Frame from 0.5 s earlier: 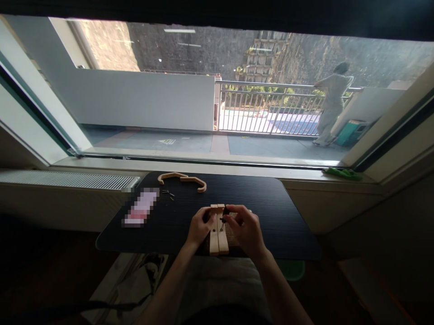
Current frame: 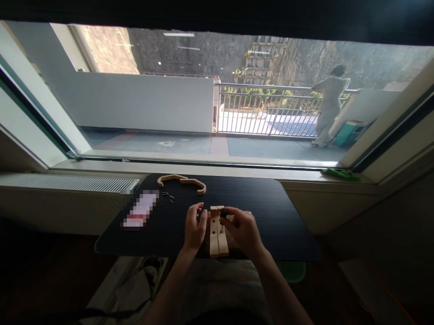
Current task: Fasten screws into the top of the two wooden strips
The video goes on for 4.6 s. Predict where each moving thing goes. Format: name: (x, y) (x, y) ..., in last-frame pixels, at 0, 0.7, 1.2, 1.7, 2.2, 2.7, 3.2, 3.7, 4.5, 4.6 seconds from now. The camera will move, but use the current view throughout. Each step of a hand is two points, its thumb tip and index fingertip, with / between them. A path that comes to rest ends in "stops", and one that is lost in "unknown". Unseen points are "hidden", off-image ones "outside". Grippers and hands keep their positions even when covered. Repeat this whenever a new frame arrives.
left hand: (204, 209)/(205, 204) (228, 210)/(226, 210) (226, 210)/(225, 211) (226, 209)/(225, 210) (224, 210)/(224, 209) (225, 212)/(226, 210) (226, 211)/(229, 210) (226, 213)/(232, 208) (227, 214)/(228, 209) (228, 216)/(229, 211)
right hand: (221, 218)/(219, 211) (225, 228)/(221, 223) (220, 234)/(219, 220) stops

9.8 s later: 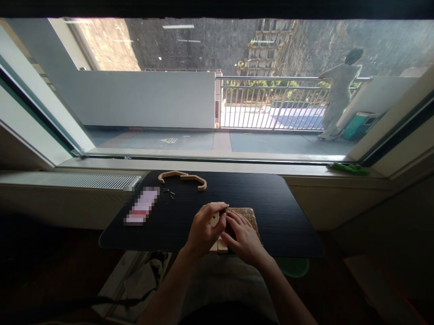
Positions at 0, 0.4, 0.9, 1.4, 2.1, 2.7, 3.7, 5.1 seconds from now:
left hand: (222, 214)/(227, 208) (225, 214)/(228, 209) (223, 212)/(222, 203) (223, 213)/(220, 203) (223, 216)/(224, 202) (221, 217)/(224, 201) (221, 220)/(227, 200) (221, 220)/(222, 216)
right hand: (222, 233)/(221, 217) (222, 233)/(221, 217) (222, 232)/(221, 216) (222, 233)/(221, 216) (222, 233)/(222, 217) (222, 232)/(221, 217) (221, 232)/(222, 217) (222, 209)/(214, 205)

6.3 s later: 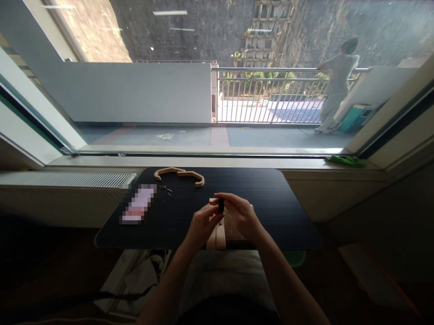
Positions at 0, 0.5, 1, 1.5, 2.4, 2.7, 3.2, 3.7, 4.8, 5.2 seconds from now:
left hand: (223, 213)/(224, 213) (223, 214)/(223, 218) (222, 216)/(223, 219) (223, 214)/(223, 216) (226, 213)/(221, 213) (227, 214)/(219, 218) (224, 215)/(219, 218) (209, 214)/(214, 214) (210, 214)/(211, 204) (210, 213)/(210, 204)
right hand: (224, 201)/(213, 197) (225, 204)/(213, 198) (223, 206)/(215, 206) (223, 206)/(216, 206) (224, 207)/(217, 202) (223, 208)/(217, 203) (225, 207)/(215, 201) (222, 207)/(213, 203) (219, 209)/(212, 204) (219, 209)/(216, 206)

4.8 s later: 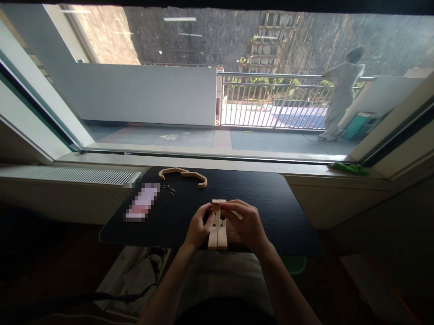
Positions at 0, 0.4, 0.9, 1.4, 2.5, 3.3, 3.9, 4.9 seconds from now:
right hand: (222, 210)/(216, 205) (223, 210)/(219, 207) (226, 208)/(223, 207) (226, 209)/(224, 209) (225, 212)/(223, 211) (225, 212)/(217, 208) (224, 212)/(222, 210) (225, 209)/(225, 208)

